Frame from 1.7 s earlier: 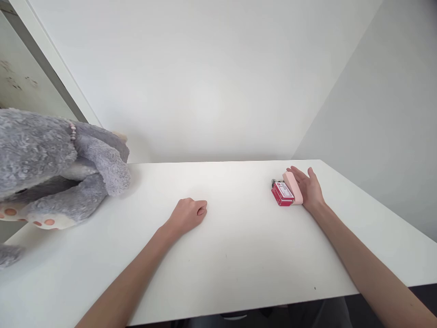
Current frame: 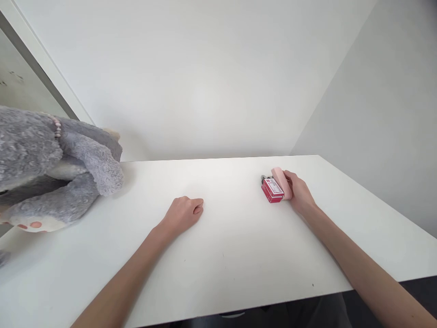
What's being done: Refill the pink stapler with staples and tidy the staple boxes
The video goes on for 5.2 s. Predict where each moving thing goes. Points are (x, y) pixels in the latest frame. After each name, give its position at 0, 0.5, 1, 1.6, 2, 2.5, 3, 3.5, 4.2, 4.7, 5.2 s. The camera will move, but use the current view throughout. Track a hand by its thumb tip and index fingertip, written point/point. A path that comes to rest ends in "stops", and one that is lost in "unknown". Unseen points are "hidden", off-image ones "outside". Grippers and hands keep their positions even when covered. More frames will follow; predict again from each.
pink stapler: (283, 183) (264, 186) (252, 193) (248, 196) stops
red and white staple box: (273, 187) (257, 193) (243, 200) (238, 203) (238, 204) (238, 204) (239, 204) (238, 204) (216, 183) (217, 179) (217, 179)
red and white staple box: (272, 193) (255, 199) (242, 207) (237, 210) (237, 211) (237, 211) (238, 210) (236, 209) (213, 189) (206, 188) (199, 185)
red and white staple box: (271, 198) (256, 203) (244, 210) (239, 214) (241, 211) (241, 211) (241, 211) (241, 211) (241, 211) (241, 211) (224, 201)
black binder clip: (263, 179) (245, 183) (233, 186) (227, 188) (216, 187) (174, 182) (168, 181) stops
left hand: (191, 213)/(190, 210) (193, 212)/(191, 210) (211, 206)/(215, 199) (215, 209)/(226, 188) (210, 205)/(217, 188) (193, 195)/(184, 179) (227, 222)/(245, 212) (228, 225)/(252, 217) (216, 206)/(222, 195) (220, 210)/(229, 203) (218, 206)/(225, 198)
right hand: (283, 172)/(277, 176) (268, 174)/(252, 177) (257, 188)/(244, 175) (251, 193)/(243, 176) (257, 182)/(249, 178) (255, 185)/(248, 182) stops

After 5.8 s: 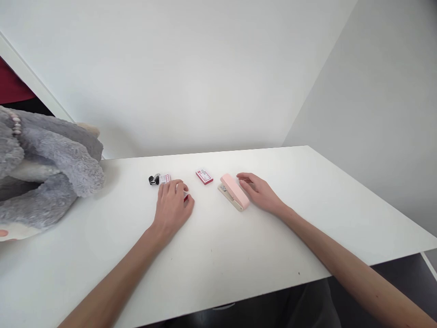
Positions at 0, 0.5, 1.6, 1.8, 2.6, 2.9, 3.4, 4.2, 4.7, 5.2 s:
pink stapler: (234, 191) (234, 191) (234, 191) (234, 191) (231, 191) (222, 183) (200, 168) (186, 173) (181, 175) (167, 179)
red and white staple box: (204, 176) (204, 176) (191, 187) (193, 188) (196, 191) (194, 193) (187, 187) (202, 194) (206, 197) (202, 195)
red and white staple box: (182, 194) (160, 204) stops
left hand: (188, 194)/(190, 191) (203, 200)/(212, 184) (194, 193)/(191, 181) (198, 194)/(193, 180) (201, 197)/(195, 181) (200, 197)/(192, 183) (195, 192)/(186, 180) (212, 210)/(201, 184) (213, 213)/(204, 188) (210, 209)/(200, 185)
right hand: (242, 181)/(237, 177) (242, 182)/(238, 178) (243, 182)/(237, 178) (242, 182)/(237, 179) (237, 192)/(231, 189) (231, 181)/(230, 190) (209, 163)/(206, 175) (195, 171)/(197, 181) (192, 175)/(196, 184) (187, 187)/(185, 179)

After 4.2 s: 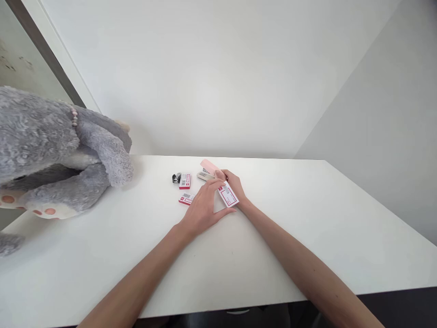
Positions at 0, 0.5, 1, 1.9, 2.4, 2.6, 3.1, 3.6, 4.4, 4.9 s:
pink stapler: (212, 172) (210, 174) (199, 176) (196, 182) stops
red and white staple box: (227, 194) (231, 197) (228, 194) (213, 186) (211, 183) (207, 180) (206, 181) (186, 175) (160, 197) (160, 197)
left hand: (234, 210)/(226, 184) (236, 213)/(230, 188) (233, 209)/(227, 185) (214, 185)/(207, 176) (210, 181)/(203, 179) (206, 178)/(202, 178) (206, 179)/(200, 171) (182, 174)/(181, 168) (189, 185)/(192, 187) (196, 189)/(193, 195)
right hand: (217, 172)/(217, 181) (215, 175)/(217, 184) (210, 186)/(207, 179) (214, 182)/(213, 191) (218, 176)/(209, 186) (216, 178)/(206, 181) (216, 179)/(206, 178) (215, 181)/(205, 181) (214, 184)/(209, 184) (217, 180)/(213, 182)

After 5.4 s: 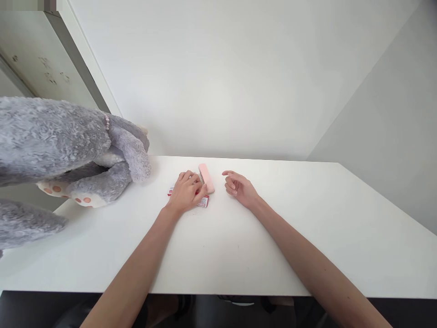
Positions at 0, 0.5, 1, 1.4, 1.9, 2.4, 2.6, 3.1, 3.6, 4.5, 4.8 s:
red and white staple box: (202, 201) (199, 191) (211, 181) (213, 176) (214, 178) (218, 173) (223, 169) (221, 172) (221, 174) (186, 184) (189, 184)
left hand: (205, 185)/(201, 194) (191, 173)/(195, 192) (198, 173)/(205, 175) (217, 183)/(212, 173) (220, 185)/(214, 174) (213, 178)/(210, 171) (207, 173)/(209, 170) (213, 177)/(210, 180) (214, 182)/(214, 182) (177, 170)/(178, 176) (177, 173)/(180, 170)
right hand: (228, 174)/(224, 176) (216, 184)/(213, 185) (221, 177)/(218, 183) (222, 175)/(221, 176) (221, 177)/(218, 176) (226, 173)/(227, 172) (232, 169)/(231, 171) (228, 171)/(228, 166) (227, 172)/(226, 165) (226, 176)/(224, 171) (226, 176)/(224, 173)

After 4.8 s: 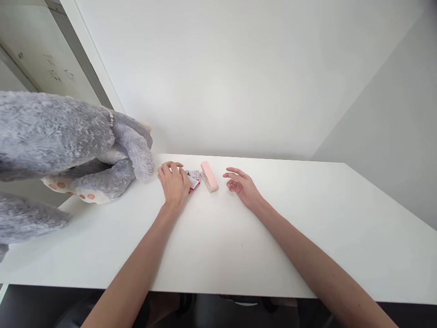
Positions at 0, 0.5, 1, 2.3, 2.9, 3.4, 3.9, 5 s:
red and white staple box: (178, 188) (178, 188) (178, 188) (178, 188) (178, 188) (178, 188) (178, 188) (183, 199)
red and white staple box: (194, 175) (194, 175) (194, 175) (194, 175) (193, 174) (184, 158) (193, 174) (194, 174)
left hand: (180, 171)/(183, 167) (216, 200)/(220, 208) (220, 203)/(223, 212) (201, 181)/(196, 172) (193, 180)/(192, 171) (176, 163)/(182, 160) (196, 173)/(186, 163) (172, 165)/(184, 170)

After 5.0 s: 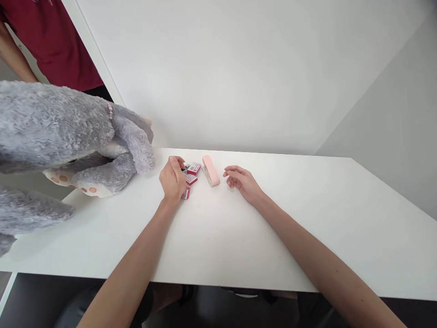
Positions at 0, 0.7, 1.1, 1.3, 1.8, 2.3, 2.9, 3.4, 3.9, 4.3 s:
pink stapler: (210, 170) (210, 170) (210, 170) (210, 170) (216, 169) (221, 168) (222, 167) (230, 168) (228, 173) (226, 175)
left hand: (171, 158)/(184, 164) (184, 159)/(192, 182) (176, 155)/(191, 177) (195, 165)/(195, 183) (199, 166)/(200, 165) (212, 168)/(212, 169) (214, 169)/(213, 170) (221, 172)/(220, 175) (222, 177)/(224, 176) (219, 178)/(224, 177)
right hand: (227, 172)/(226, 172) (227, 172)/(226, 172) (222, 177)/(221, 176) (211, 179)/(219, 172) (221, 173)/(221, 172) (220, 174)/(220, 171) (223, 170)/(224, 170) (230, 165)/(229, 171) stops

